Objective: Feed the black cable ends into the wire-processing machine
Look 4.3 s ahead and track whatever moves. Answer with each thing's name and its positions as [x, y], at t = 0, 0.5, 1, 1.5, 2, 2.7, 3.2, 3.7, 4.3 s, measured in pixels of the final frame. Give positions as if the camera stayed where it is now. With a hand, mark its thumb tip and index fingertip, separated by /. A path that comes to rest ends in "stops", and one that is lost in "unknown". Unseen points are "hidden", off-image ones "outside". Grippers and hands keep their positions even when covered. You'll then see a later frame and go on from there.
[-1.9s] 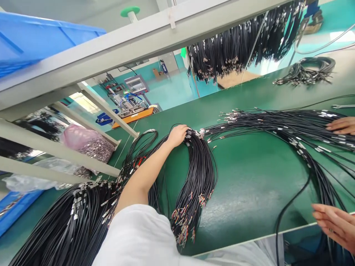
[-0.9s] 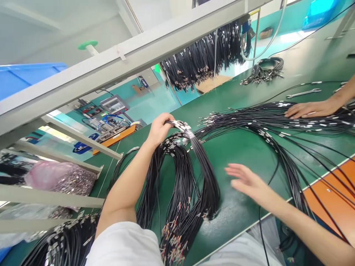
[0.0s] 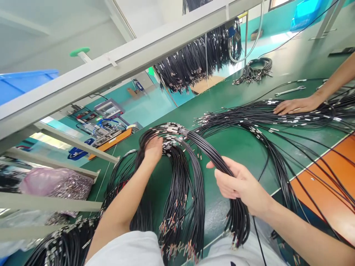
black cable bundle with white labels: [176, 131] [188, 146] [204, 139] [220, 142] [210, 157] [220, 157] [223, 171] [223, 179] [236, 175]
left hand: [167, 145]/[168, 140] [193, 160]/[193, 159] [208, 149]/[218, 142] [238, 153]/[243, 149] [222, 175]/[227, 176] [222, 161]/[230, 150] [227, 171]/[230, 167] [230, 186]/[239, 174] [239, 184]/[251, 182]
right hand: [212, 170]/[208, 167] [219, 163]/[214, 164] [260, 205]/[252, 187] [275, 180]/[259, 178] [283, 224]/[256, 193] [303, 213]/[270, 183] [281, 217]/[270, 196] [281, 220]/[262, 205] [269, 208]/[272, 218]

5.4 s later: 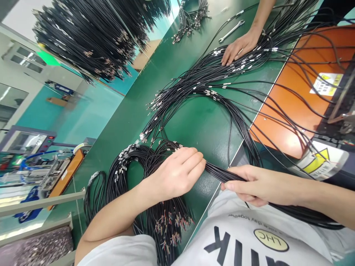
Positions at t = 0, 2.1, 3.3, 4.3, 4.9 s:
black cable bundle with white labels: [194, 163] [203, 160] [205, 165] [206, 167] [207, 169]
left hand: [201, 168]/[206, 165] [245, 187]/[250, 179] [242, 184]/[250, 176] [243, 187]/[250, 177] [244, 189]/[251, 183]

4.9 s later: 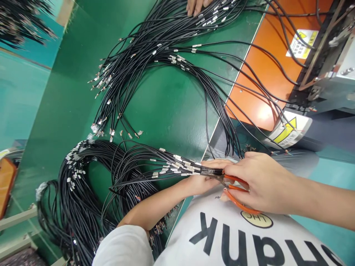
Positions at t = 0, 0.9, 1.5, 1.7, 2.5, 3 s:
right hand: [225, 191]/[240, 188] [229, 194]/[243, 191] [232, 193]/[247, 190] [229, 192]/[242, 188] [225, 190]/[242, 190] [225, 191]/[238, 190]

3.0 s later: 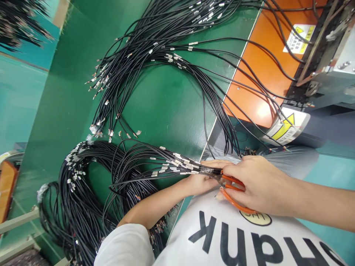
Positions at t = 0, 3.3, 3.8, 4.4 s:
black cable bundle with white labels: [180, 163] [139, 188] [135, 169] hidden
right hand: [223, 188]/[236, 187] [229, 244]/[213, 214] [249, 215]/[235, 201] unknown

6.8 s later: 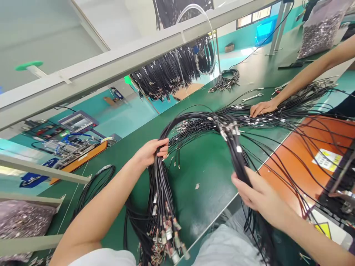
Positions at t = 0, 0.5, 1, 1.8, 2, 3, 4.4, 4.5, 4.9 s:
black cable bundle with white labels: [222, 126] [208, 140] [204, 136] [196, 151] [192, 148] [173, 145] [133, 144] [135, 142] [136, 140]
black cable bundle with white labels: [150, 162] [150, 162] [150, 162] [150, 162] [150, 162] [132, 169] [135, 164] stops
spread of long black cables: [236, 117] [236, 117] [236, 117] [236, 117] [236, 117] [236, 117] [207, 119] stops
left hand: [171, 140]/[165, 146] [181, 154]/[179, 159] [189, 157]/[193, 163] [198, 170]/[194, 168] [177, 166]/[176, 172] [135, 176]/[133, 178] [133, 164]/[140, 159] [134, 163]/[142, 158] [135, 158]/[144, 152]
right hand: [236, 183]/[234, 187] [212, 159]/[219, 164] [199, 149]/[200, 155] [185, 187]/[189, 180] [181, 186]/[185, 188] [167, 185]/[171, 183] [164, 131]/[163, 128] [165, 127]/[165, 124] [156, 131]/[158, 131]

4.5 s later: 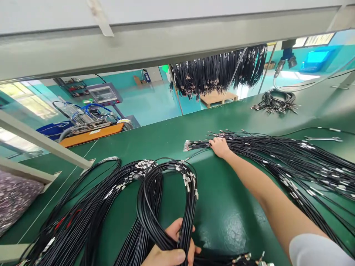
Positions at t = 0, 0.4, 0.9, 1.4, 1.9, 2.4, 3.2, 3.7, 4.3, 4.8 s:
black cable bundle with white labels: [182, 181] [184, 174] [188, 193] [183, 208] [184, 205] [198, 210] [240, 244] outside outside outside
black cable bundle with white labels: [149, 170] [149, 170] [149, 170] [149, 170] [149, 170] [149, 170] [149, 170] [149, 170] [149, 170] [152, 180]
left hand: [184, 256]/[194, 232] [183, 232]/[194, 209] [185, 234]/[183, 225] outside/[177, 263] [143, 252]/[154, 240] [147, 245]/[157, 235] [192, 222]/[188, 210] [210, 221]/[210, 211] [175, 197]/[181, 188] [143, 242]/[133, 236]
right hand: [210, 148]/[211, 143] [203, 154]/[202, 153] [209, 214]/[205, 213] [202, 185]/[204, 180] [178, 172]/[171, 168] [182, 187]/[178, 185] [238, 195]/[245, 196] [268, 233]/[279, 236] [225, 249]/[231, 240] unknown

